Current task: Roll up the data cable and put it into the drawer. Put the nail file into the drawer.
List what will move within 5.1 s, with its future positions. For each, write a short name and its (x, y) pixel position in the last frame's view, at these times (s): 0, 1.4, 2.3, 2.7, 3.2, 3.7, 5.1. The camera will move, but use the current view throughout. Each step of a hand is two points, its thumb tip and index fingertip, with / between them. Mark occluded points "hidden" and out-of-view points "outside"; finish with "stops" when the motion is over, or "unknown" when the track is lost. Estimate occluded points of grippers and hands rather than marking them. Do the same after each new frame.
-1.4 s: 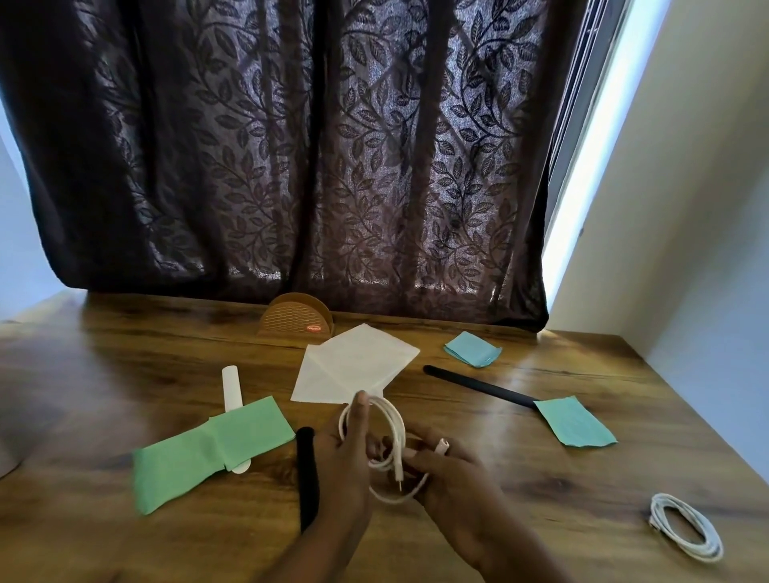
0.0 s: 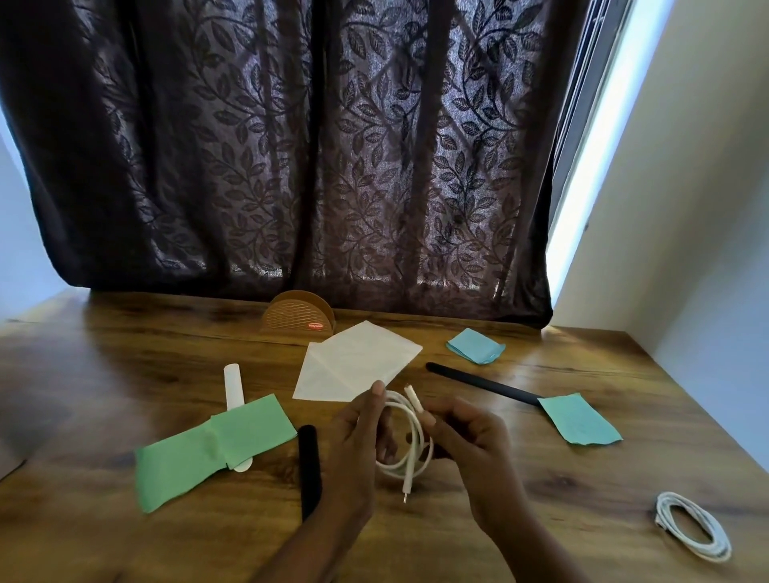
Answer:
white coiled data cable: (402, 439) (415, 480) (425, 457) (443, 471) (473, 473) (580, 526) (594, 522)
left hand: (381, 384)/(406, 411) (386, 430)/(401, 445) (423, 429)/(429, 419) (448, 448)/(434, 412) (460, 446)/(454, 427) (560, 521)/(539, 488) (430, 491)/(425, 473)
right hand: (422, 419)/(408, 405) (410, 458)/(411, 463) (445, 398)/(415, 432) (469, 412)/(444, 449) (496, 481)/(481, 455) (613, 526)/(599, 508) (504, 507)/(492, 495)

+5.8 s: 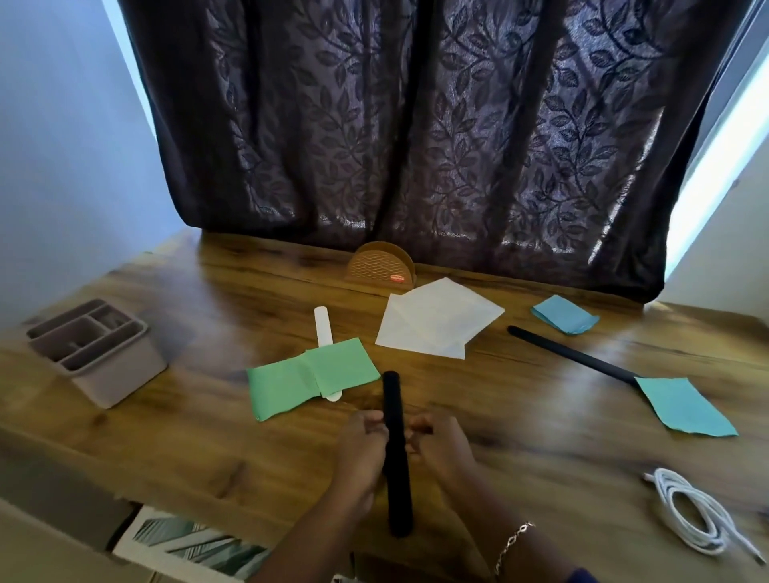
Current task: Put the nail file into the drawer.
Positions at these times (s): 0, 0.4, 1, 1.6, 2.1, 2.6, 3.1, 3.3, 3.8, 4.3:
black nail file: (396, 451) (433, 452) (560, 492) (552, 496) (555, 486) stops
black nail file: (576, 356) (576, 356) (576, 356) (576, 356) (576, 356) (564, 351) (570, 317) (527, 379) (476, 459) (477, 460)
left hand: (384, 425)/(387, 411) (423, 442)/(429, 419) (543, 463)/(542, 442) (542, 481)/(546, 440) (521, 449)/(531, 398) (511, 450)/(524, 401) (504, 441)/(510, 400) (458, 426)/(466, 393) (438, 434)/(445, 406) (349, 391)/(351, 367)
right hand: (407, 434)/(398, 429) (430, 441)/(430, 433) (557, 480)/(563, 460) (559, 478)/(554, 459) (601, 356)/(594, 356) (585, 364)/(579, 349) (567, 327)/(573, 320) (525, 385)/(533, 378) (478, 457)/(489, 452) (424, 391)/(430, 395)

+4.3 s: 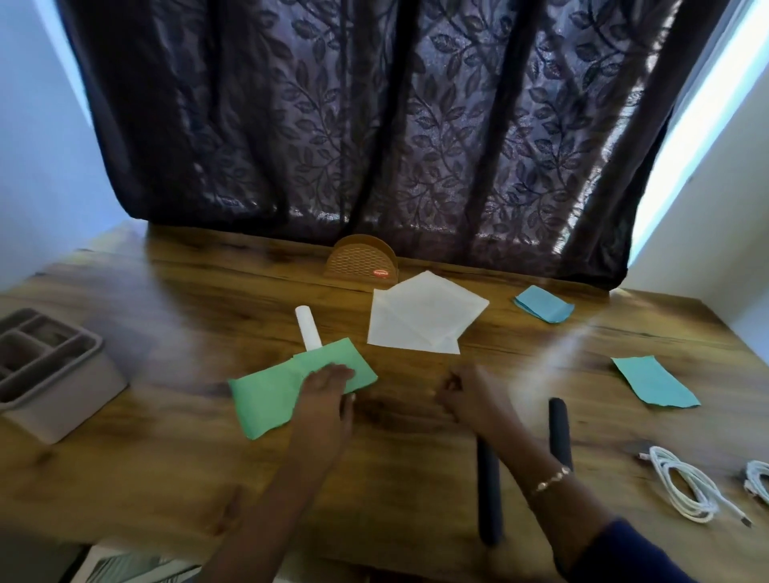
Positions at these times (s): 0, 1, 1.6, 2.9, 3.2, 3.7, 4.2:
white nail file: (309, 332) (314, 326) (418, 264) (532, 448) (527, 459) stops
green paper square: (342, 362) (332, 369) (350, 384) stops
left hand: (350, 397)/(349, 370) (302, 388)/(309, 357) (301, 390)/(299, 349) (558, 542)/(551, 516) outside outside outside
right hand: (432, 391)/(440, 395) (304, 324)/(324, 313) (415, 245)/(422, 242) (605, 465)/(605, 472) outside outside outside

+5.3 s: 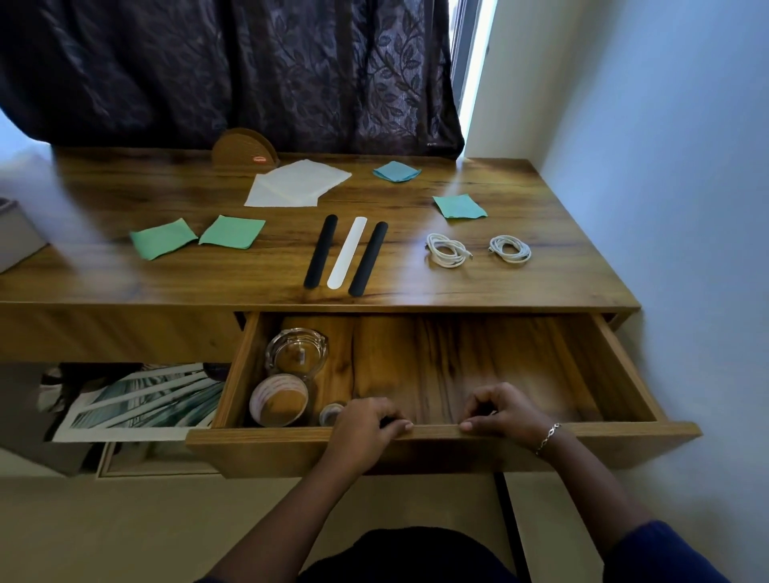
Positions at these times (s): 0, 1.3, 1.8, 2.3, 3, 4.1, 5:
white coiled data cable: (447, 250) (447, 250) (442, 248) (387, 318) (339, 415) (355, 402) (355, 402)
white coiled data cable: (509, 249) (509, 249) (509, 249) (509, 249) (509, 249) (504, 248) (463, 309)
left hand: (411, 413)/(411, 410) (449, 327)/(428, 286) (436, 305)/(417, 273) (327, 320)/(334, 309) (328, 393)/(334, 374) (483, 313)/(463, 273) (395, 347)/(390, 320)
right hand: (458, 426)/(462, 420) (444, 247)/(450, 225) (439, 258)/(442, 239) (377, 335)/(367, 294) (347, 433)/(324, 390) (498, 258)/(507, 231) (453, 330)/(441, 289)

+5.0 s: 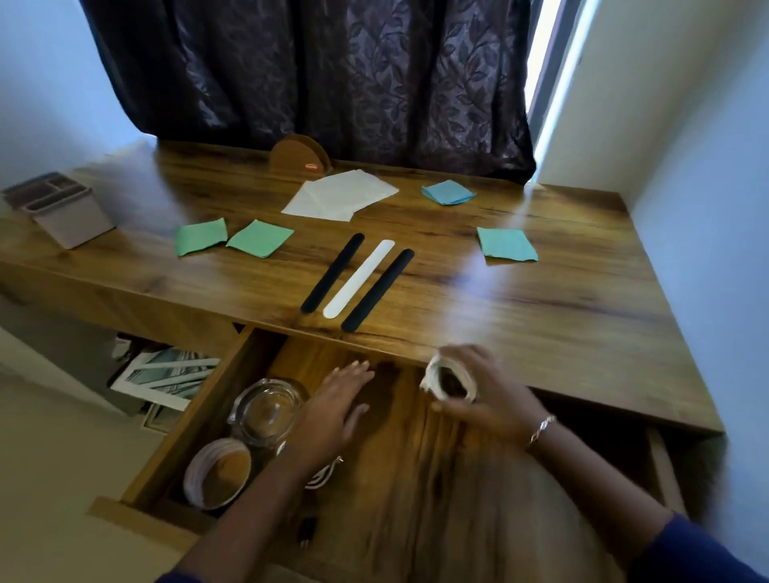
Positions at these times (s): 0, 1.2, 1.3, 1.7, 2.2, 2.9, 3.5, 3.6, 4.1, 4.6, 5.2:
white coiled data cable: (449, 380) (328, 415) stops
black nail file: (379, 290) (379, 290) (379, 290) (379, 290) (379, 281) (375, 473) (365, 477) (365, 476) (355, 477) (363, 455) (363, 455)
white nail file: (359, 279) (359, 279) (359, 279) (359, 279) (359, 279) (359, 279) (359, 279) (359, 279) (359, 279) (360, 273) (380, 303)
left hand: (369, 400)/(374, 367) (307, 448)/(312, 425) (319, 412)/(323, 381) (377, 339)/(361, 297) (372, 346)/(363, 301) (356, 403)/(360, 402) (349, 464)/(362, 427) (348, 472)/(361, 431) (353, 393)/(350, 363) (353, 309)/(348, 282) (353, 349)/(353, 331)
right hand: (427, 404)/(434, 347) (340, 383)/(341, 371) (354, 359)/(352, 357) (389, 288)/(383, 293) (371, 290)/(375, 299) (377, 488)/(384, 478) (361, 491)/(366, 502) (361, 489)/(366, 502) (365, 406)/(376, 424) (366, 285)/(359, 284) (376, 298)/(381, 295)

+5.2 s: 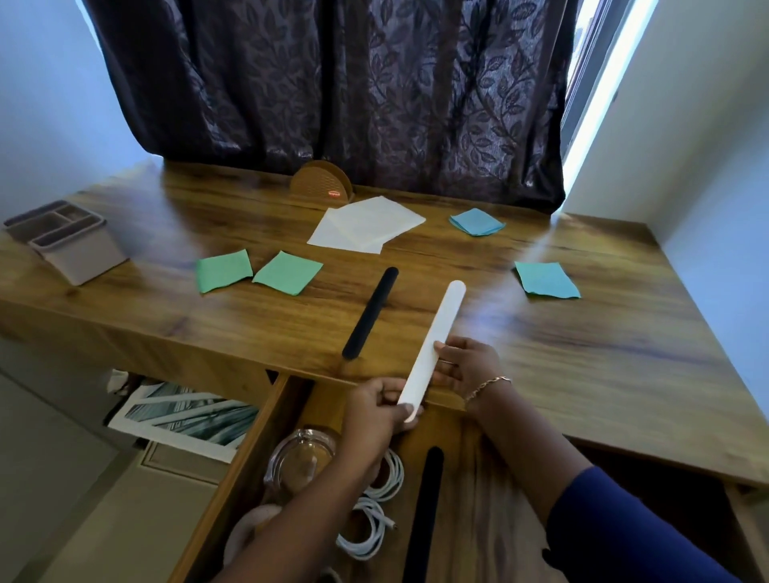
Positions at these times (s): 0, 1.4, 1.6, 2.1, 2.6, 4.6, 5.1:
black nail file: (371, 313) (371, 313) (371, 313) (371, 313) (371, 313) (492, 562) (476, 552)
white nail file: (431, 350) (444, 547) (445, 549) (445, 549) (448, 551) (453, 563) (453, 563)
left hand: (413, 405)/(414, 387) (412, 567)/(437, 509) (411, 577)/(436, 514) outside (429, 564)/(435, 504) outside/(454, 569) (423, 563)/(431, 547)
right hand: (431, 346)/(435, 343) (447, 540)/(457, 548) (451, 533)/(457, 532) (455, 493)/(462, 450) (460, 467)/(461, 451) outside/(506, 580) outside/(486, 578)

